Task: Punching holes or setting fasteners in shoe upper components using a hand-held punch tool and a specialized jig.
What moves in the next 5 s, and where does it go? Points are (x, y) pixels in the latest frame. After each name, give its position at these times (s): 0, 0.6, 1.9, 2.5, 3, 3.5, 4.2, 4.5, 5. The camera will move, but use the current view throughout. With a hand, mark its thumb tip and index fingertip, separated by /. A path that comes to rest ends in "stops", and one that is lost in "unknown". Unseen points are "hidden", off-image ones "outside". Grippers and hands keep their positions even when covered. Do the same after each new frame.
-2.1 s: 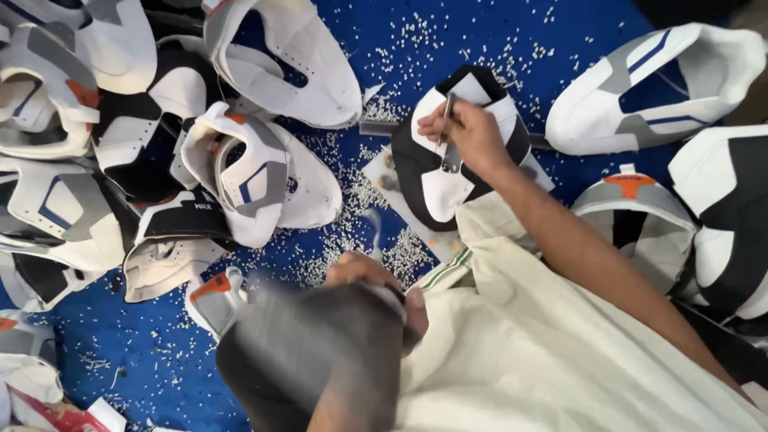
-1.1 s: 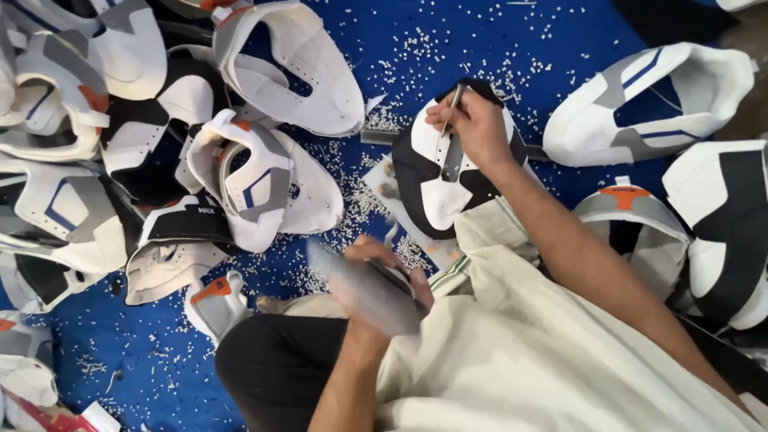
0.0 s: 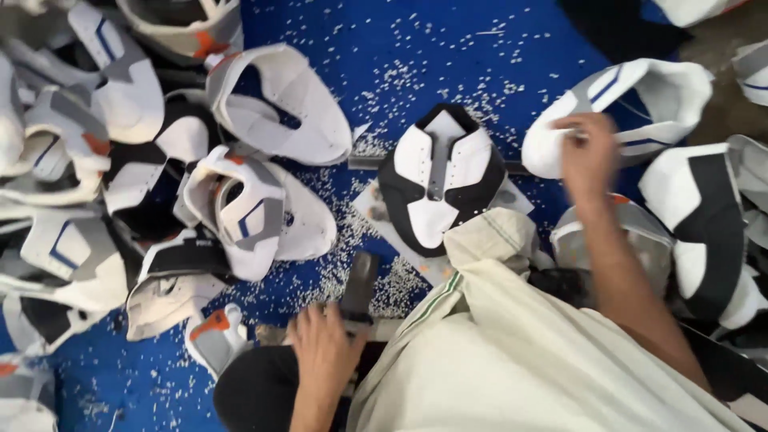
flat metal striking bar with taped handle: (358, 294) hidden (360, 346) (360, 346) (359, 280) (401, 249) (422, 226) (352, 320) (421, 253)
thin metal hole punch: (578, 137) (621, 139) hidden (453, 167) (443, 184) (451, 180) (452, 165) (453, 158) (456, 147)
white and grey shoe upper with blue stripes: (618, 116) (596, 115) (428, 171) stops
left hand: (369, 326)/(330, 301) (295, 137)/(276, 127) (410, 225)/(434, 210) (385, 328)/(357, 283) (385, 343)/(342, 295) (419, 300)/(395, 286) (426, 287)/(405, 274) (424, 296)/(389, 287) (434, 286)/(404, 268)
right hand: (563, 142)/(557, 128) (601, 150)/(607, 147) (482, 218)/(447, 194) (448, 173)/(444, 173) (438, 190)/(435, 190) (446, 188)/(438, 182) (446, 191)/(432, 181) (448, 155)/(442, 158) (451, 142)/(444, 145)

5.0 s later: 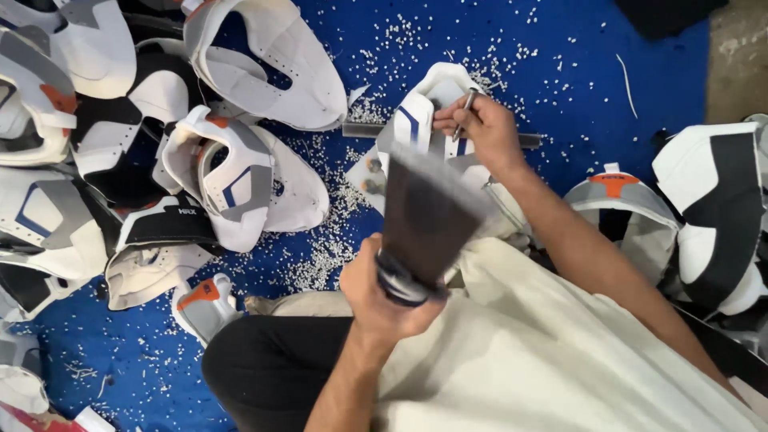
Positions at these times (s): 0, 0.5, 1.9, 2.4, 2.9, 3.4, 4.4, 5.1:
flat metal striking bar with taped handle: (424, 230) (407, 215) (351, 246) (386, 217) (293, 410) (370, 211) (367, 197) (287, 376)
thin metal hole punch: (463, 115) (463, 105) (420, 138) (425, 151) (422, 132) (424, 112) (431, 91) (427, 85)
left hand: (436, 265)/(404, 245) (430, 261)/(400, 244) (392, 295)/(360, 283) (401, 268)/(376, 255) (384, 350)/(352, 343) (401, 272)/(367, 257) (398, 259)/(367, 249) (395, 284)/(351, 267)
right hand: (458, 109)/(451, 113) (461, 97)/(452, 105) (414, 144)/(408, 146) (421, 159)/(405, 150) (416, 132)/(413, 138) (425, 110)/(418, 119) (425, 89)/(416, 97) (420, 83)/(418, 91)

